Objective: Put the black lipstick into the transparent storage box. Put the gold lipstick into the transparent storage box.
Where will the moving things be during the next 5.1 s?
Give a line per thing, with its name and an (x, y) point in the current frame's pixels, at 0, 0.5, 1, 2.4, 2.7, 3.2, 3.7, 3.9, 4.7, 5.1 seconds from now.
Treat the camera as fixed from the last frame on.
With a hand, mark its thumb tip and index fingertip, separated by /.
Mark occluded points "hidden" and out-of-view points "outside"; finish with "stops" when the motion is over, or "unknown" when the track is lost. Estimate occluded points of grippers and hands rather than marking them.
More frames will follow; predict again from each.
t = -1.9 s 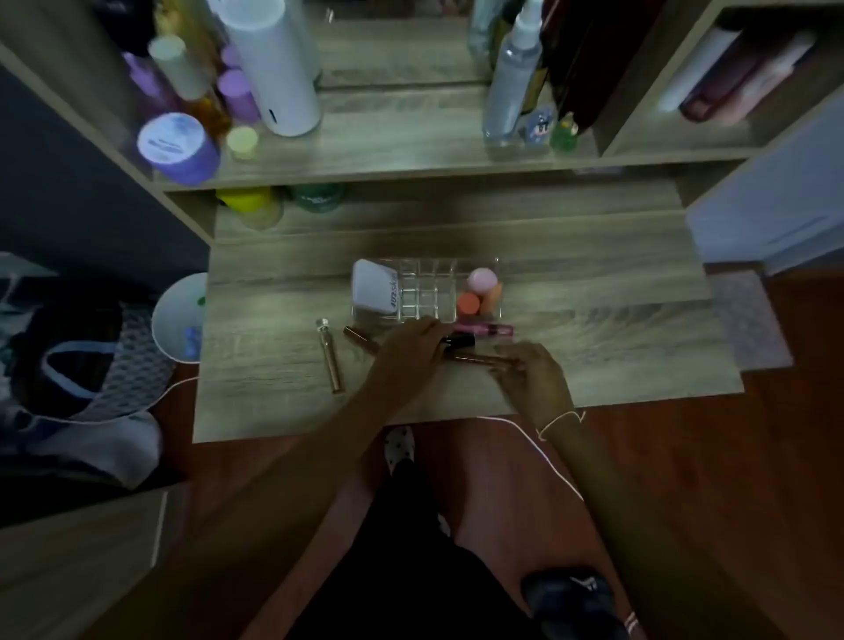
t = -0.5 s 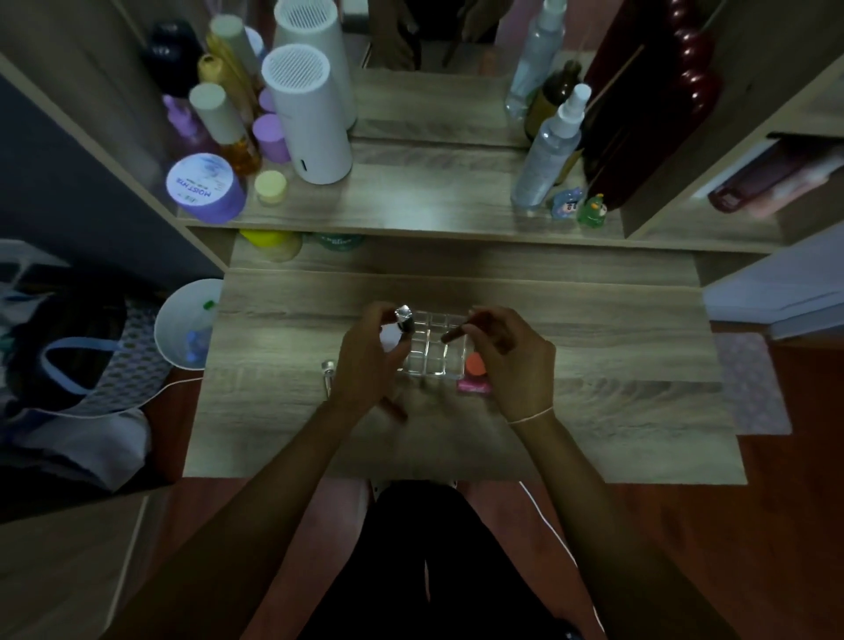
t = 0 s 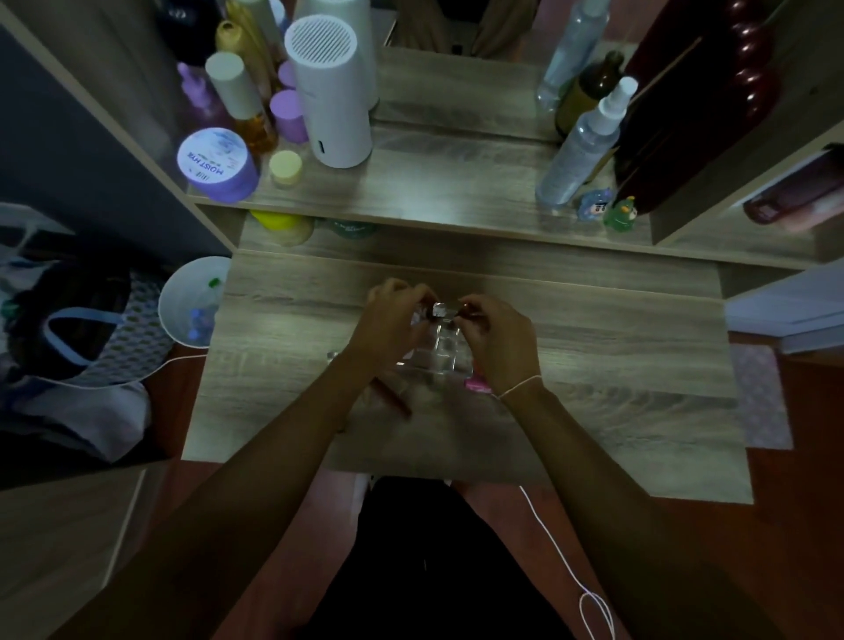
gold lipstick with clear cap: (334, 362) (334, 362) (334, 362) (323, 387) (312, 389) (392, 303) (420, 328) (422, 331) stops
brown-gold lipstick tube: (390, 397) (390, 397) (390, 397) (375, 395) (369, 392) (482, 338) (478, 317) (474, 315) (478, 317) (472, 322)
left hand: (429, 320)/(431, 301) (423, 327)/(426, 304) (426, 326)/(425, 302) (340, 382)/(312, 345) (325, 378)/(310, 341) (404, 309)/(390, 281) (434, 330)/(428, 315) (436, 333)/(434, 317) (443, 331)/(441, 319) (431, 334)/(427, 319)
right hand: (459, 320)/(460, 306) (452, 318)/(452, 299) (451, 322)/(455, 303) (382, 405)/(389, 384) (380, 394)/(379, 380) (469, 350)/(482, 331) (473, 326)/(480, 317) (470, 330)/(472, 319) (474, 336)/(476, 318) (485, 326)/(497, 296)

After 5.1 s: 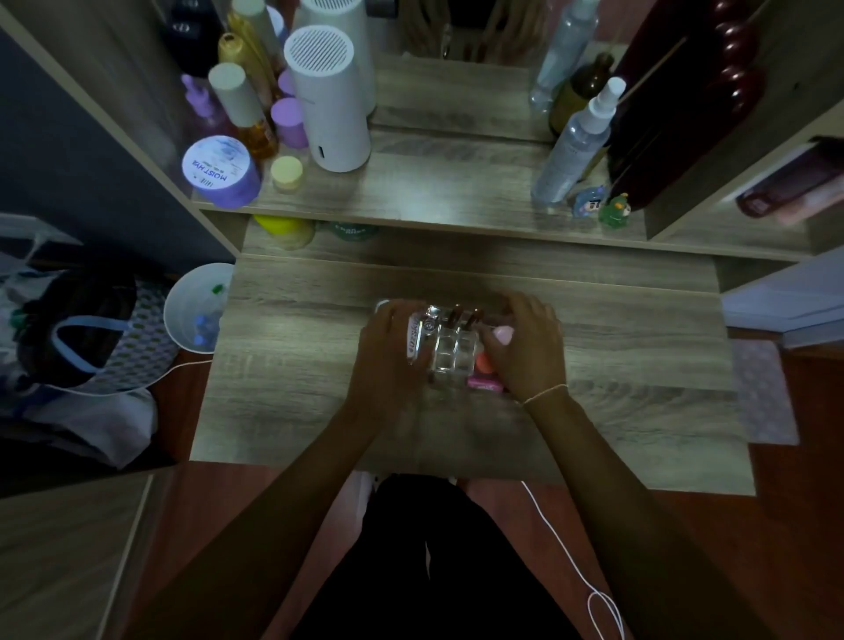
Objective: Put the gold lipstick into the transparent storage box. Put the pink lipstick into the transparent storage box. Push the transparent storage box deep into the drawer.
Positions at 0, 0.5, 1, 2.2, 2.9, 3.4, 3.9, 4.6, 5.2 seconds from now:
black lipstick with silver cap: (433, 314) (433, 314) (433, 314) (433, 314) (433, 314) (433, 314) (433, 314) (432, 317) (453, 306)
slim bronze-gold lipstick: (454, 315) (454, 315) (454, 315) (454, 315) (454, 315) (454, 315) (454, 315) (455, 318) (475, 306)
gold lipstick with clear cap: (429, 327) (429, 327) (429, 327) (429, 327) (429, 327) (429, 327) (429, 327) (431, 331) (451, 321)
brown-gold lipstick tube: (472, 318) (472, 318) (472, 318) (472, 318) (472, 318) (472, 318) (472, 318) (474, 322) (494, 310)
pink lipstick: (485, 384) (485, 384) (496, 398) (457, 349) (456, 345) (452, 339) (452, 339) (454, 336) (475, 326)
transparent storage box: (451, 344) (451, 344) (451, 344) (451, 344) (451, 344) (451, 344) (451, 344) (446, 345) (467, 332)
left hand: (432, 332)/(427, 317) (431, 421)/(430, 378) (433, 418)/(426, 376) (428, 424)/(426, 381) (428, 424)/(429, 383) (432, 378)/(422, 325) (406, 388)/(389, 333) (378, 407)/(367, 361) (397, 398)/(389, 355)
right hand: (484, 323)/(495, 294) (511, 417)/(528, 384) (511, 416)/(516, 406) (451, 351)/(452, 339) (453, 348)/(458, 330) (473, 357)/(486, 312) (508, 371)/(535, 328) (488, 424)/(511, 379) (511, 403)/(535, 364)

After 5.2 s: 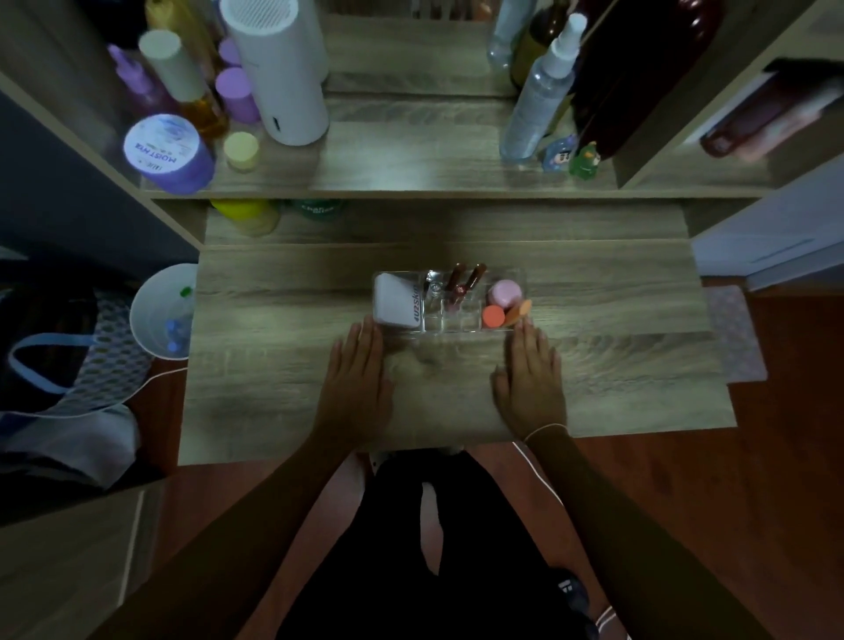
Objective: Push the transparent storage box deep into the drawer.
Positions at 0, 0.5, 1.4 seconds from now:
black lipstick with silver cap: (433, 278) (487, 261) (568, 243)
slim bronze-gold lipstick: (455, 276) (509, 257) (590, 237)
gold lipstick with clear cap: (433, 293) (484, 277) (563, 255)
brown-gold lipstick tube: (475, 277) (530, 255) (616, 237)
pink lipstick: (458, 294) (510, 273) (593, 253)
transparent storage box: (450, 302) (500, 282) (578, 263)
left hand: (386, 376)/(374, 333) (451, 347)/(432, 307) (526, 326)/(517, 285)
right hand: (501, 367)/(520, 326) (556, 345)/(571, 306) (632, 324)/(650, 288)

